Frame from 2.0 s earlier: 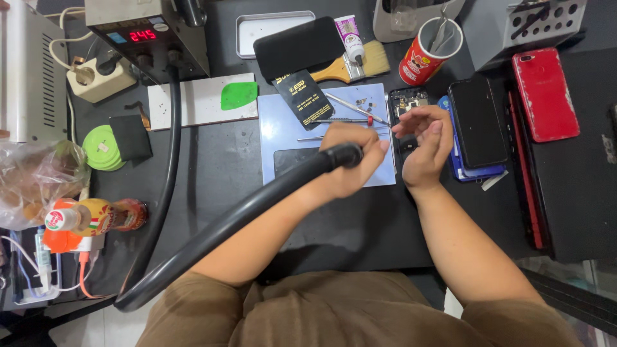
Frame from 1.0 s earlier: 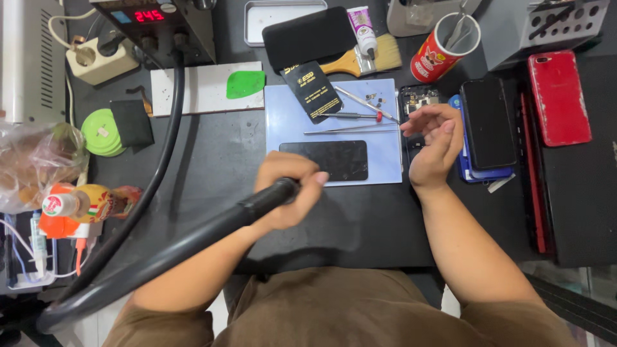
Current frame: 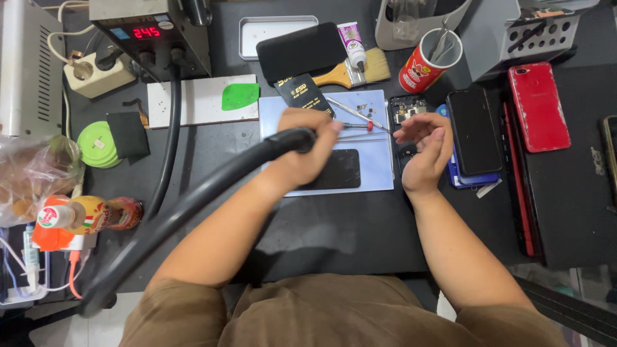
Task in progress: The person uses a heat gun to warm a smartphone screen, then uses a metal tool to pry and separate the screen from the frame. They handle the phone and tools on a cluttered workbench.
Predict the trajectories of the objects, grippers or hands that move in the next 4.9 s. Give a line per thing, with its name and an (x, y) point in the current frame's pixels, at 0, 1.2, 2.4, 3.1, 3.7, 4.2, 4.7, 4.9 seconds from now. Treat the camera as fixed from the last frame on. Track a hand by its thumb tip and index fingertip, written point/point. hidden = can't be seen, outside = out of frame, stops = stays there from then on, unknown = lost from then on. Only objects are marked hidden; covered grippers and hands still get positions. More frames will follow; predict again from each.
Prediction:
black heat gun with hose: (301, 140) (236, 162) (362, 154) (216, 100) (216, 54) (182, 9) stops
left hand: (340, 124)/(322, 146) (273, 141)/(255, 167) (393, 138)/(368, 154) (218, 93)/(213, 59) (301, 165)/(294, 148) (195, 83)/(162, 63) (221, 60)/(200, 35) (222, 63)/(195, 39)
right hand: (441, 129)/(419, 119) (441, 127)/(419, 118) (444, 128)/(421, 118) (312, 113)/(278, 122) (241, 45)/(227, 67) (205, 4)/(198, 23) (223, 15)/(220, 23) (268, 34)/(259, 40)

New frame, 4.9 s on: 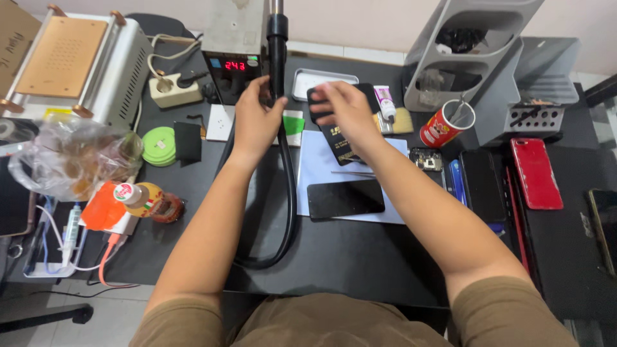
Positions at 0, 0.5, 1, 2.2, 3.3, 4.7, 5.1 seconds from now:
black heat gun with hose: (278, 58) (277, 60) (290, 75) stops
phone screen and frame assembly: (346, 199) (346, 199) (343, 202) (334, 166) (317, 163) (359, 195) (362, 193)
long metal pry tool: (355, 173) (355, 173) hidden hidden (366, 177) (411, 163) (400, 159)
left hand: (283, 101)/(266, 81) (284, 108)/(265, 89) (345, 166)/(337, 143) (333, 158)/(331, 152) (296, 139)/(334, 135) (350, 173)/(359, 159) (351, 219)/(383, 213)
right hand: (328, 87)/(317, 90) (355, 168)/(356, 160) (351, 224)/(346, 183) (336, 192)/(347, 155) (373, 187)/(374, 173) (386, 169)/(392, 172) (387, 162)/(374, 172)

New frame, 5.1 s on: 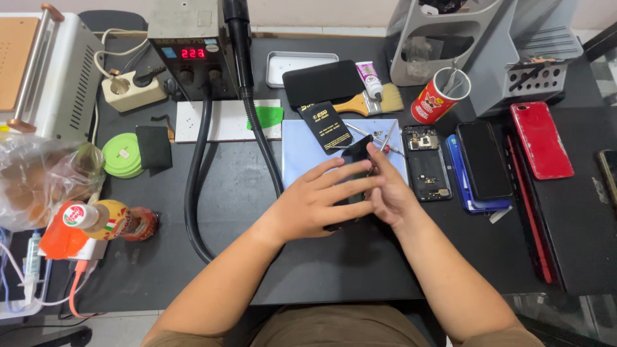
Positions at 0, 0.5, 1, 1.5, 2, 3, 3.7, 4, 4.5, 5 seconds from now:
phone screen and frame assembly: (349, 181) (285, 157) (289, 168) (304, 177) (329, 188) (334, 185) (336, 166) stops
long metal pry tool: (387, 140) (386, 158) (397, 151) (414, 166) (402, 190) (407, 185) (395, 169) stops
left hand: (340, 211)/(373, 201) (215, 135)/(258, 119) (229, 133)/(274, 112) (260, 138)/(316, 121) (310, 167)/(345, 138) (337, 196)/(336, 144) (345, 197)/(329, 137) stops
right hand: (373, 145)/(361, 157) (389, 145)/(370, 167) (377, 151)/(380, 140) (376, 162)/(384, 154) (364, 180)/(375, 173) (367, 182)/(378, 176) (369, 173)/(373, 167) stops

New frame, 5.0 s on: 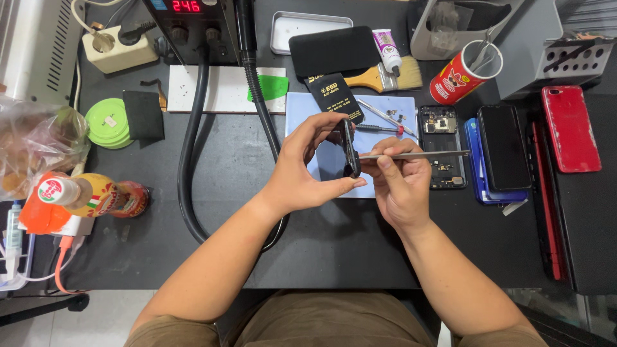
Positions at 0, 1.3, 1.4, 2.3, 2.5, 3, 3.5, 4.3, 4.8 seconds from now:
phone screen and frame assembly: (350, 149) (351, 151) (351, 150) (352, 148) (352, 148) (345, 150) (337, 143) (335, 137) (333, 138)
long metal pry tool: (413, 154) (415, 156) (420, 156) (422, 155) (422, 156) (468, 153) (379, 133) (374, 149) (371, 158)
black card with gold lettering: (334, 95) (334, 95) (334, 95) (334, 95) (334, 95) (334, 95) (334, 95) (335, 95) (335, 67)
flat black rounded panel: (334, 52) (334, 52) (334, 52) (334, 52) (334, 52) (334, 52) (334, 52) (334, 52) (334, 23)
left hand: (360, 184)/(345, 116) (362, 185)/(346, 116) (362, 185)/(345, 118) (368, 183)/(354, 151) (366, 182)/(352, 152) (364, 178)/(357, 144) (364, 166)/(347, 137) (357, 152)/(349, 119) (358, 154)/(343, 122)
right hand: (383, 159)/(387, 152) (380, 161)/(387, 157) (382, 159)/(388, 155) (386, 158)/(393, 154) (386, 158)/(393, 154) (431, 152)/(434, 141) (388, 146)/(390, 137) (346, 119)/(358, 93) (347, 91)/(354, 77)

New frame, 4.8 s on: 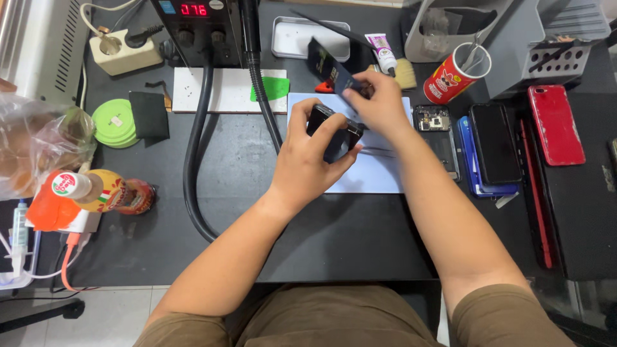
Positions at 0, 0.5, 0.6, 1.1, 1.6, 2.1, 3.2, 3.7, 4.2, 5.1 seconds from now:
phone screen and frame assembly: (335, 133) (329, 129) (329, 129) (329, 131) (327, 131) (321, 131) (304, 136) (306, 138) (305, 147) (305, 149)
long metal pry tool: (376, 150) (376, 150) (376, 150) (376, 150) (376, 150) (376, 150) (381, 138) (385, 93) hidden hidden
black card with gold lettering: (334, 69) (417, 84) (430, 81) (440, 94) (422, 104) (394, 70) (351, 57) (343, 63) (337, 78) (352, 74)
flat black rounded panel: (333, 29) (326, 25) (326, 25) (326, 25) (326, 25) (326, 25) (326, 25) (326, 25) (335, 12) (321, 37)
left hand: (358, 148)/(345, 118) (351, 143)/(337, 113) (350, 143)/(336, 112) (349, 144)/(337, 114) (349, 145)/(336, 114) (333, 118)/(314, 81) (302, 109)/(289, 84) (302, 107)/(288, 88) (300, 116)/(289, 100) (308, 113)/(307, 106)
right hand: (345, 93)/(351, 80) (375, 125)/(380, 111) (380, 122)/(384, 110) (373, 130)/(377, 122) (358, 137)/(364, 127) (350, 118)/(354, 107) (384, 151)/(381, 138) (392, 104)/(390, 97) (365, 67)/(359, 65) (372, 113)/(382, 93)

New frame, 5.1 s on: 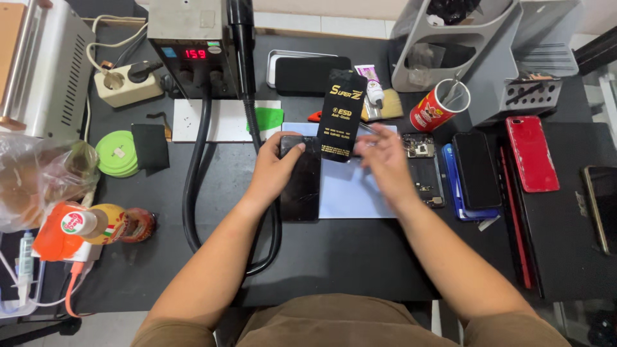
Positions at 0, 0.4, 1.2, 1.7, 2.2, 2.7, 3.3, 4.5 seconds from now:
black card with gold lettering: (341, 115) (352, 120) (351, 127) stops
left hand: (302, 146)/(302, 138) (306, 144)/(310, 148) (282, 141)/(307, 145) (321, 171)/(300, 149) (322, 163)/(304, 146) (283, 140)/(307, 148) (281, 137)/(305, 144) (277, 134)/(309, 135)
right hand: (362, 145)/(372, 126) (332, 154)/(329, 154) (330, 159)/(328, 154) (332, 158)/(330, 157) (330, 161)/(329, 156) (329, 163)/(328, 158) (327, 166)/(327, 160) (329, 158)/(327, 153)

